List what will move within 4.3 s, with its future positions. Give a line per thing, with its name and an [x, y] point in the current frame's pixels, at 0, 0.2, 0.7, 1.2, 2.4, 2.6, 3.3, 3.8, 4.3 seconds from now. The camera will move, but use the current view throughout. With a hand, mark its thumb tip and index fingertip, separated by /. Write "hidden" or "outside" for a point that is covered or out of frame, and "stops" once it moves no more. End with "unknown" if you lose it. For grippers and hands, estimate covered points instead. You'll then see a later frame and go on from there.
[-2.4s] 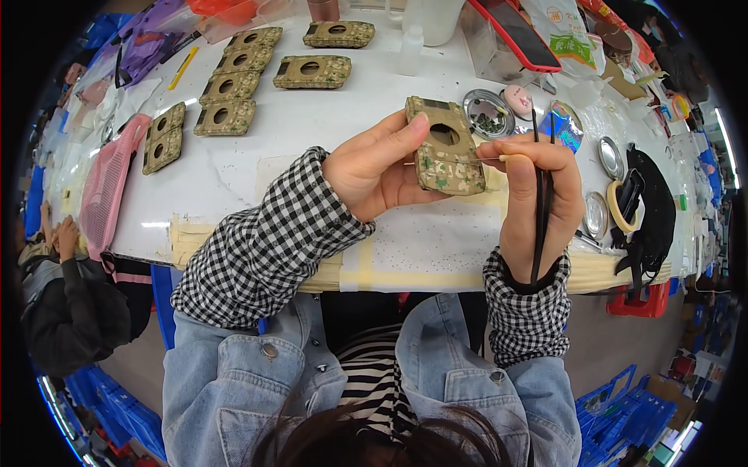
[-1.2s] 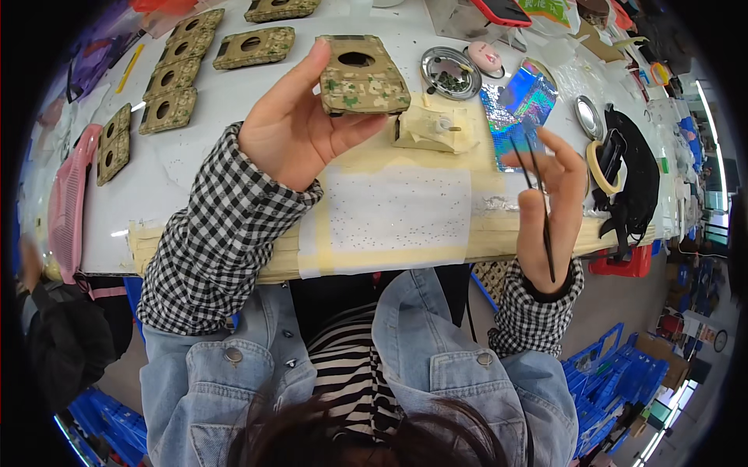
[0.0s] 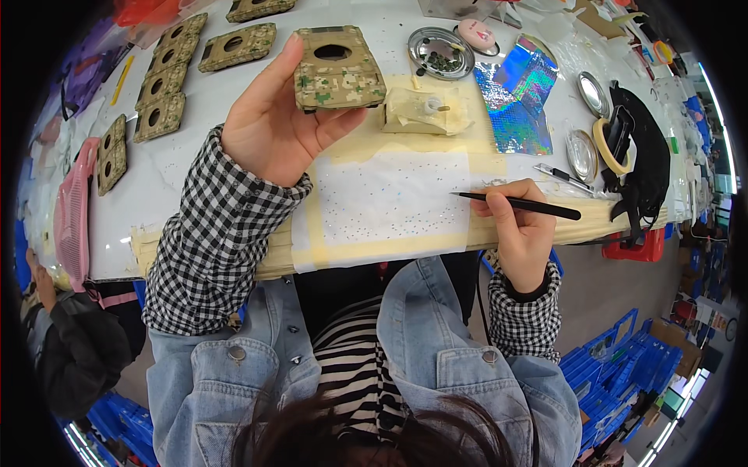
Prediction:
camouflage model tank hull: [338, 70] [337, 71] [339, 70] [353, 78] [360, 78] stops
black tweezers: [517, 203] [516, 203] [528, 199] [526, 115] [494, 108] [492, 108] [493, 106] [492, 110] hidden
left hand: [280, 47]/[346, 49] [279, 46]/[346, 48] [280, 47]/[347, 49] [298, 50]/[364, 56] [309, 51]/[370, 58] stops
right hand: [491, 196]/[491, 196] [491, 195]/[490, 195] [511, 189]/[506, 190] [479, 97]/[482, 89] [426, 100]/[428, 86] [423, 101]/[425, 87] [434, 100]/[436, 85] [430, 102]/[430, 90] unknown

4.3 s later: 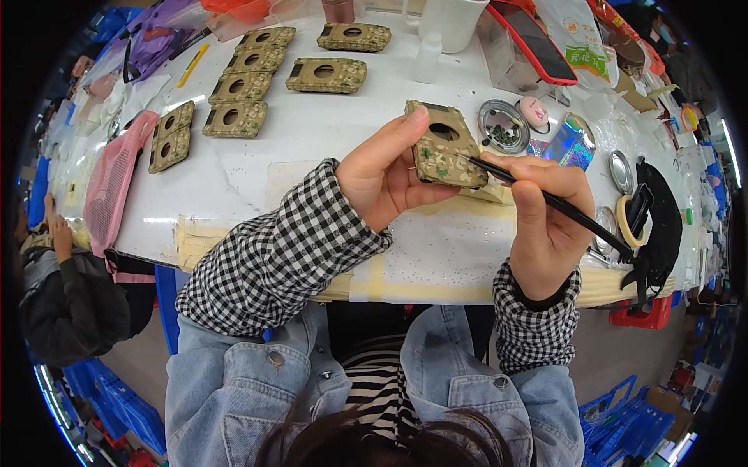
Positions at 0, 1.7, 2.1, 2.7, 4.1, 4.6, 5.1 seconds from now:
black tweezers: hidden [546, 201] [545, 201] hidden [563, 198] [556, 211] [567, 212]

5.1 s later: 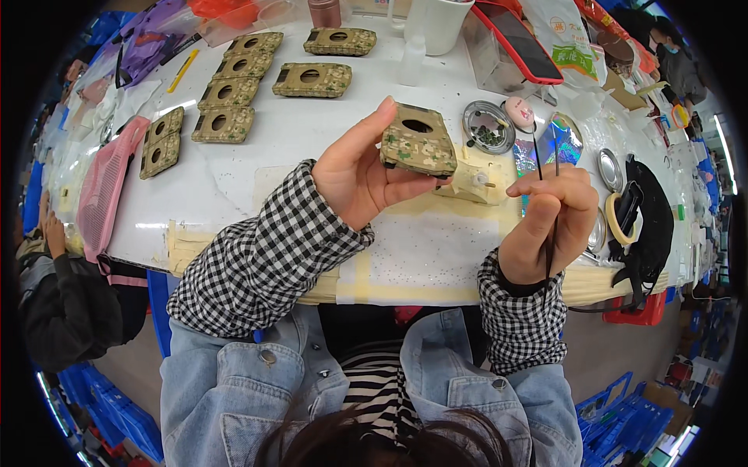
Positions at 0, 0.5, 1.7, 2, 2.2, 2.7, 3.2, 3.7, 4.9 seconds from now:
camouflage model tank hull: [417, 140] [410, 138] [425, 155] [431, 164] [428, 164] [429, 165] [429, 161] [420, 147] hidden
black tweezers: [550, 210] [575, 215] [557, 207] [543, 199] [540, 197] [537, 196] [563, 206] [520, 211] [531, 242]
thin glue applicator needle: [490, 184] [490, 184] [512, 170] [497, 170] [493, 169] [490, 171] [524, 174] [487, 183] [487, 183]
left hand: [371, 103]/[430, 126] [368, 103]/[425, 125] [387, 114]/[435, 137] [397, 120]/[442, 145] [395, 120]/[441, 146] [397, 121]/[441, 145] [397, 119]/[440, 144] [377, 108]/[428, 132] unknown
right hand: [530, 192]/[535, 186] [567, 175]/[554, 169] [515, 175]/[526, 161] [507, 165]/[509, 159] [504, 164]/[505, 159] [499, 165]/[503, 161] [533, 170]/[528, 163] [496, 187]/[513, 168] [511, 233]/[501, 229]

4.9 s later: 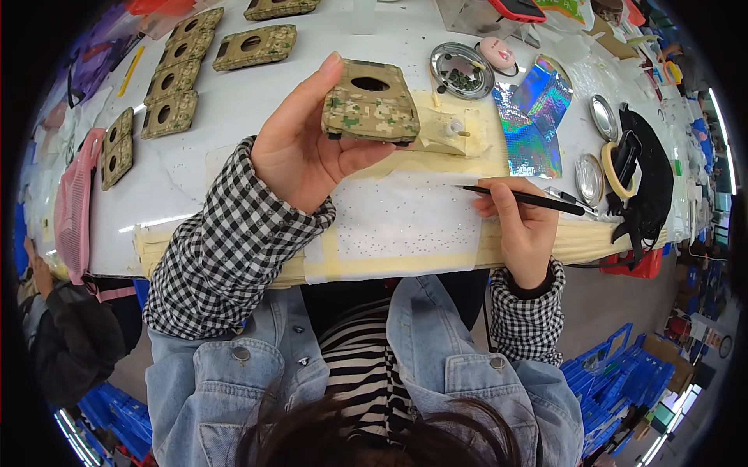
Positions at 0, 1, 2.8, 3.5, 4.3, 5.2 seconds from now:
camouflage model tank hull: hidden [372, 102] hidden [371, 122] [381, 176] [390, 183]
black tweezers: [521, 197] [521, 197] [522, 205] [541, 204] [549, 219] [527, 250]
right hand: [498, 187]/[486, 184] [494, 187]/[485, 182] [492, 194]/[485, 184] [517, 198]/[509, 178] [498, 216]/[503, 181] [481, 236]/[496, 201]

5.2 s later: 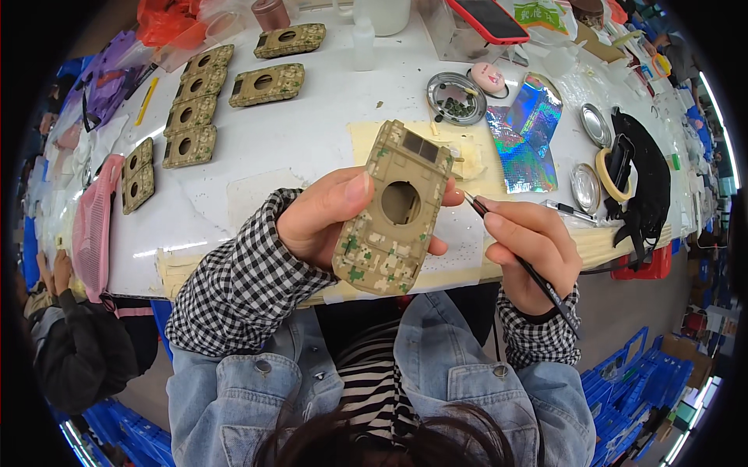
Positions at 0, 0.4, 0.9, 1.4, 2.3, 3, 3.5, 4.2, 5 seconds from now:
camouflage model tank hull: [394, 209] [393, 207] [393, 207] [393, 207] [389, 162] [390, 160] [389, 159] [389, 159] [368, 143]
black tweezers: [520, 259] [512, 271] [511, 272] [512, 273] [538, 206] [526, 197] [523, 200] [522, 196] [501, 190]
left hand: [361, 167]/[438, 176] [358, 165]/[438, 172] [357, 160]/[436, 175] [357, 159]/[437, 176] [349, 121]/[418, 135] [351, 123]/[415, 133] [349, 123]/[413, 132] [348, 121]/[412, 133] [319, 115]/[395, 128]
right hand: [479, 250]/[488, 218] [468, 256]/[476, 225] [467, 256]/[472, 225] [468, 255]/[475, 224] [473, 209]/[463, 187] [459, 195]/[453, 182] [457, 202]/[453, 184] [462, 194]/[455, 177] [472, 167]/[478, 149]

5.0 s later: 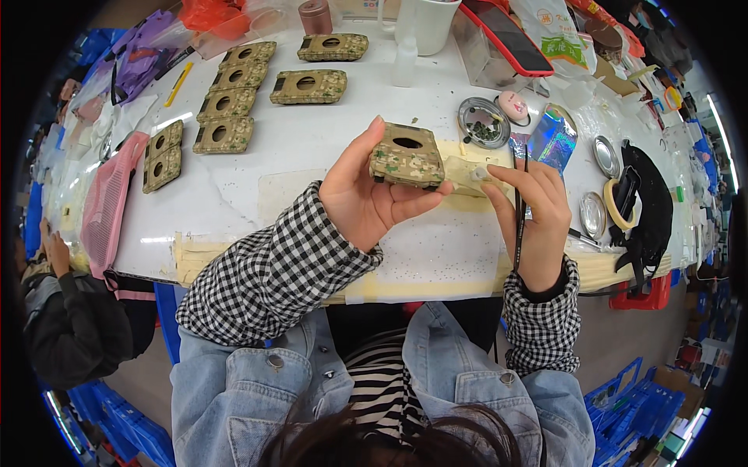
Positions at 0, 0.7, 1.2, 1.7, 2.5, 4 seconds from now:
camouflage model tank hull: [407, 155] [413, 167] [415, 168] [413, 166] [410, 163] [387, 126]
black tweezers: [520, 210] [540, 189] [532, 186] [531, 185] [513, 193] [455, 229]
thin glue applicator needle: [485, 179] [492, 166] [482, 163] [482, 161] [486, 165] [470, 165]
right hand: [496, 187]/[503, 171] [512, 161]/[501, 151] [502, 155]/[491, 150] [503, 155]/[492, 150] [491, 172]/[502, 160] [430, 230]/[421, 228]

